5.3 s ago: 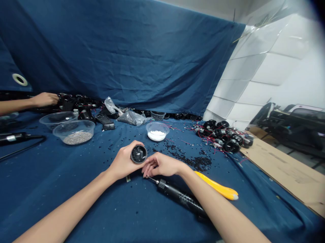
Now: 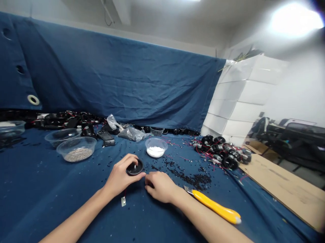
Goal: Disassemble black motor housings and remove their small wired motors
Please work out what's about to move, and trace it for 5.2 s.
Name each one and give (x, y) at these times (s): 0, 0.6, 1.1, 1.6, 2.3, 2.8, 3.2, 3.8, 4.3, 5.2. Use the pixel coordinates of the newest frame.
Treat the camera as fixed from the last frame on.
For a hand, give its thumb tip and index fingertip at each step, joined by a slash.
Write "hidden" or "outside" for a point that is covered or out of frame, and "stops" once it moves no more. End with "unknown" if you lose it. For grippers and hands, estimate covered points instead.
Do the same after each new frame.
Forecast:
black round motor housing with wired motor: (135, 167) (133, 166) (127, 163) (129, 164) (129, 164) (129, 164) (126, 160) (119, 156) (120, 157) (122, 159)
left hand: (144, 172)/(137, 168) (137, 156)/(139, 163) (128, 153)/(133, 159) (130, 154)/(135, 161) (130, 153)/(136, 162) (130, 153)/(137, 162) (125, 150)/(132, 157) (117, 147)/(125, 152) (118, 147)/(125, 153) (123, 148)/(128, 154)
right hand: (149, 187)/(148, 186) (147, 187)/(147, 187) (147, 187)/(145, 186) (156, 238)/(138, 190) (152, 204)/(142, 183) (148, 186)/(141, 179) (144, 197)/(139, 193) (144, 236)/(130, 209) outside/(133, 206) (144, 183)/(141, 174)

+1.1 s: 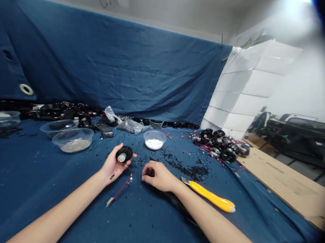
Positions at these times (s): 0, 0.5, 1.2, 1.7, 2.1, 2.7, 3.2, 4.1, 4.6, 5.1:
black round motor housing with wired motor: (124, 155) (126, 156) (126, 156) (126, 155) (122, 152) (115, 148) (116, 149) (119, 150) (131, 162) (135, 164)
left hand: (125, 145)/(130, 151) (127, 146)/(132, 153) (127, 145)/(133, 154) (127, 145)/(134, 154) (122, 142)/(129, 149) (114, 139)/(122, 144) (115, 138)/(122, 145) (120, 140)/(125, 146) (141, 163)/(144, 155) (142, 168)/(143, 149)
right hand: (144, 178)/(142, 177) (152, 226)/(135, 181) (149, 195)/(139, 175) (145, 177)/(138, 170) (141, 188)/(136, 184) (140, 224)/(126, 199) (137, 237)/(129, 196) (141, 174)/(137, 166) (143, 153)/(141, 153) (137, 162)/(137, 149)

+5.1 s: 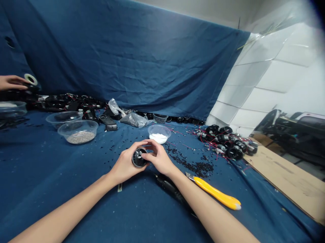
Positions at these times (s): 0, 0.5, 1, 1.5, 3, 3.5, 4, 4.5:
yellow utility knife: (215, 192) (215, 192) (215, 192) (215, 192) (156, 160) (157, 166) stops
left hand: (147, 162)/(148, 143) (143, 161)/(147, 143) (145, 161)/(145, 141) (145, 162)/(147, 142) (148, 166)/(149, 143) (150, 167)/(148, 143) (150, 168)/(149, 144) (149, 166)/(148, 145)
right hand: (142, 156)/(142, 143) (142, 156)/(144, 143) (141, 156)/(138, 156) (141, 156)/(139, 156) (151, 162)/(147, 157) (151, 167)/(154, 170) stops

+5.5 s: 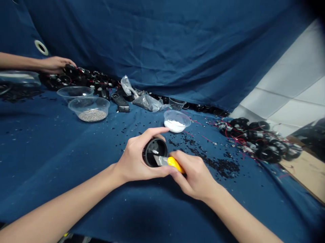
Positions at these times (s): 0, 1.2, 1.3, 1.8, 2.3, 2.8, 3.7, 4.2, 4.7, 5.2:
yellow utility knife: (176, 165) (175, 162) (175, 163) (176, 162) (177, 159) (177, 157) (178, 158) (178, 158) stops
left hand: (175, 169)/(170, 130) (181, 171)/(176, 138) (181, 172)/(175, 138) (179, 170)/(175, 138) (174, 162)/(171, 136) (173, 159)/(168, 135) (172, 163)/(169, 136) (173, 164)/(170, 136) (175, 163)/(169, 138) (172, 159)/(167, 139)

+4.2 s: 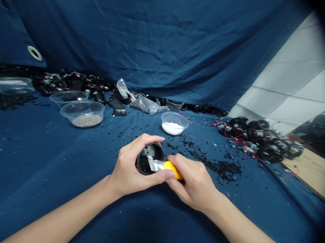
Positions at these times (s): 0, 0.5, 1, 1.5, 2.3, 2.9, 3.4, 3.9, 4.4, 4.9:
left hand: (170, 172)/(165, 142) (173, 171)/(165, 144) (169, 167)/(163, 145) (167, 162)/(161, 146) (168, 168)/(162, 148) (166, 165)/(162, 148) (166, 168)/(163, 147) (168, 169)/(164, 148) (168, 171)/(163, 148) (167, 166)/(162, 148)
right hand: (165, 176)/(167, 168) (164, 174)/(166, 169) (164, 174)/(166, 170) (165, 171)/(166, 170) (163, 174)/(167, 174) (164, 172)/(168, 171) (163, 174)/(167, 173) (163, 175)/(169, 176) (163, 175)/(167, 173) (163, 172)/(167, 171)

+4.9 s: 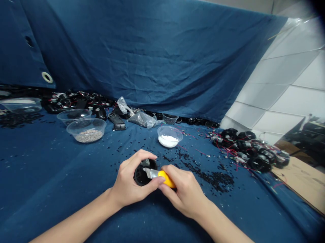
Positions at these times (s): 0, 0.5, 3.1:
black round motor housing with wired motor: (145, 171) (145, 172) (167, 164)
yellow utility knife: (166, 179) (167, 180) (183, 158)
right hand: (158, 182)/(162, 182) (158, 184)/(164, 185) (174, 161)/(174, 158)

